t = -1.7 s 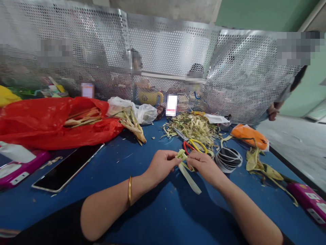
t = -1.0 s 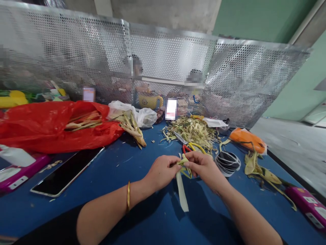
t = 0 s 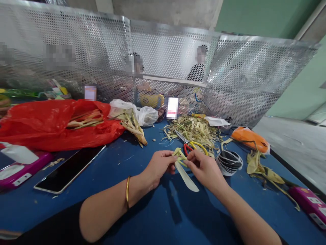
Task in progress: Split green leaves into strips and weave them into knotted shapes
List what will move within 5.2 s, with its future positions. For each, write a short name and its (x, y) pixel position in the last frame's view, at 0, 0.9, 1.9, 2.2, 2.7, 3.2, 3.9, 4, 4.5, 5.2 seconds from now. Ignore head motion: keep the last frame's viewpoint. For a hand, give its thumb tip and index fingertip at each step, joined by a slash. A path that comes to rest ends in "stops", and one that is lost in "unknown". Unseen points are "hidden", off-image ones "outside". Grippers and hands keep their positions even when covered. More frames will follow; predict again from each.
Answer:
woven green leaf strips: (179, 157) (186, 172) (189, 176) (179, 158) (179, 159) (179, 158) (178, 158) (178, 158) (178, 160) (177, 155)
left hand: (182, 157)/(182, 159) (187, 176)/(184, 180) (194, 183)/(182, 190) (186, 163)/(182, 170) (187, 162)/(180, 169) (188, 162)/(181, 168) (182, 156)/(182, 160) (182, 157)/(182, 161) (181, 155)/(182, 158) (181, 153)/(179, 156)
right hand: (185, 161)/(189, 162) (184, 161)/(188, 169) (193, 148)/(195, 157) (189, 159)/(193, 167) (184, 168)/(179, 168) (175, 176)/(175, 180) (169, 189)/(171, 194) (167, 191)/(170, 198) (165, 196)/(165, 198) (180, 168)/(185, 178)

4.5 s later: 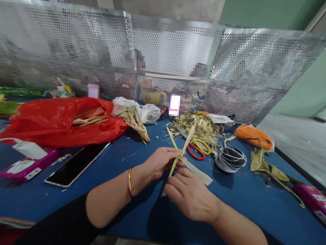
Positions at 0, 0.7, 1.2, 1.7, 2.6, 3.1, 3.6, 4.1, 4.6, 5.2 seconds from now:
woven green leaf strips: (181, 157) (179, 152) (183, 158) (184, 162) (182, 167) (178, 158) (179, 159) (175, 149) (175, 144) (181, 144)
left hand: (184, 152)/(185, 155) (184, 150)/(181, 153) (190, 156)/(186, 164) (188, 160)/(187, 166) (184, 167)/(180, 178) (185, 152)/(183, 160) (183, 151)/(184, 158) (180, 149)/(179, 148) (178, 149)/(178, 144) (179, 153)/(182, 147)
right hand: (168, 191)/(168, 193) (183, 164)/(188, 174) (191, 151)/(189, 155) (197, 146)/(196, 158) (178, 148)/(183, 155) (186, 143)/(183, 149) (188, 142)/(185, 147) (167, 159)/(168, 168) (176, 152)/(177, 164) (185, 149)/(190, 163)

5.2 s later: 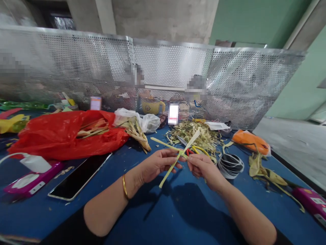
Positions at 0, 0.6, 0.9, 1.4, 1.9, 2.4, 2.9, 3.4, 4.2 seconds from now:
woven green leaf strips: (181, 152) (175, 158) (176, 162) (179, 169) (176, 160) (176, 162) (174, 161) (176, 164) (172, 160)
left hand: (180, 161)/(182, 155) (179, 159)/(177, 157) (180, 156)/(181, 164) (184, 166)/(184, 171) (181, 162)/(181, 160) (182, 162)/(180, 164) (178, 160)/(177, 168) (180, 162)/(183, 169) (176, 152)/(179, 157)
right hand: (185, 157)/(190, 170) (175, 167)/(178, 180) (188, 151)/(187, 156) (188, 151)/(188, 158) (174, 177)/(169, 172) (169, 185)/(166, 182) (180, 166)/(183, 169) (185, 163)/(183, 166) (168, 182)/(162, 178)

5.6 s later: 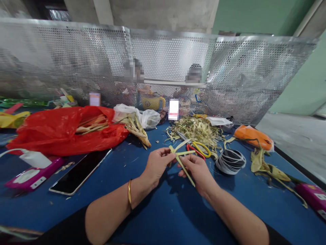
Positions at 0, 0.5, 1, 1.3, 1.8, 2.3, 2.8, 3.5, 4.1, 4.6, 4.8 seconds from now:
woven green leaf strips: (174, 152) (177, 156) (181, 159) (176, 153) (179, 156) (179, 157) (181, 159) (186, 174) (187, 175) (178, 160) (180, 161)
left hand: (178, 153)/(176, 153) (183, 159)/(185, 156) (188, 164)/(186, 161) (179, 154)/(176, 152) (182, 157)/(178, 154) (182, 157)/(181, 157) (182, 161)/(184, 160) (187, 175)/(187, 179) (194, 178)/(185, 185) (183, 161)/(184, 165) (186, 164)/(185, 168)
right hand: (179, 156)/(181, 162) (184, 156)/(180, 159) (183, 156)/(187, 164) (183, 153)/(185, 157) (188, 150)/(188, 160) (184, 160)/(192, 167) (183, 161)/(191, 169) (180, 159)/(188, 166) (188, 149)/(191, 154) (184, 154)/(190, 161) (185, 152)/(190, 159)

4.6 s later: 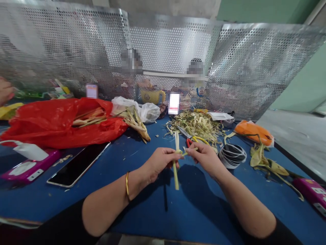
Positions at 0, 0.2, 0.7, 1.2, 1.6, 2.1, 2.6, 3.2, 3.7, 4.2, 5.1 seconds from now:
woven green leaf strips: (179, 154) (180, 155) (175, 149) (179, 150) (177, 149) (175, 150) (180, 155) (181, 160) (184, 169) (184, 169) (179, 153)
left hand: (184, 155)/(184, 159) (187, 158)/(185, 162) (184, 152)/(180, 155) (184, 151)/(182, 155) (182, 148)/(180, 151) (182, 149)/(176, 154) (186, 149)/(184, 158) (190, 159)/(179, 167) (193, 164)/(181, 177) (191, 161)/(188, 174) (187, 156)/(182, 156)
right hand: (184, 148)/(190, 155) (186, 146)/(190, 153) (172, 167)/(170, 166) (171, 171)/(173, 175) (171, 168)/(169, 166) (181, 156)/(185, 163) (189, 145)/(187, 150) (192, 142)/(191, 149) (184, 152)/(186, 161) (190, 145)/(189, 150) (177, 173)/(177, 182)

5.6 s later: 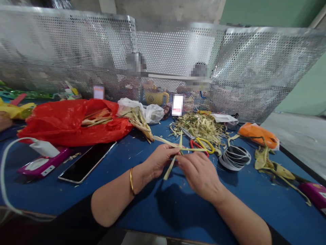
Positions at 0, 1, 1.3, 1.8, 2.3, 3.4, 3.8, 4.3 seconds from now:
woven green leaf strips: (180, 149) (183, 157) (186, 163) (186, 163) (182, 153) (179, 153) (189, 173) (183, 152)
left hand: (186, 150)/(182, 154) (189, 153)/(187, 161) (194, 165)/(185, 169) (193, 158)/(191, 167) (187, 152)/(187, 157) (183, 147)/(185, 153) (194, 174)/(189, 184) (183, 154)/(186, 161)
right hand: (181, 164)/(176, 160) (192, 147)/(189, 150) (190, 148)/(189, 154) (192, 146)/(191, 152) (182, 158)/(180, 160) (204, 142)/(201, 147) (185, 157)/(187, 160) (192, 156)/(190, 158)

